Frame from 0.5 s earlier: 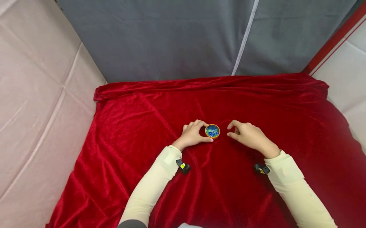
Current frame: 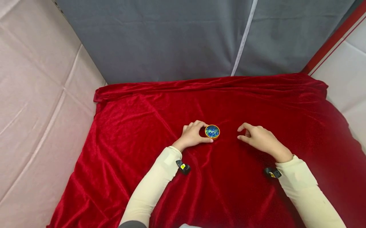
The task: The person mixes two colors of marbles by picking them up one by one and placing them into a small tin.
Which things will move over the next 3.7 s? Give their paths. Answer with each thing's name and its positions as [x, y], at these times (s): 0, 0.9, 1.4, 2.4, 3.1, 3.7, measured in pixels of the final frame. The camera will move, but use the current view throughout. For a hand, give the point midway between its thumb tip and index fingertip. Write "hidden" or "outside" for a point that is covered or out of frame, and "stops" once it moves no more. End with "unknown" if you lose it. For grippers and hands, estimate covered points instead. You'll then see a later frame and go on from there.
green glass marble: hidden [255, 144] [256, 144] [245, 134] [230, 129] [220, 129]
right hand: [240, 135] [257, 145] [258, 146] [247, 136] [232, 131] [221, 130]

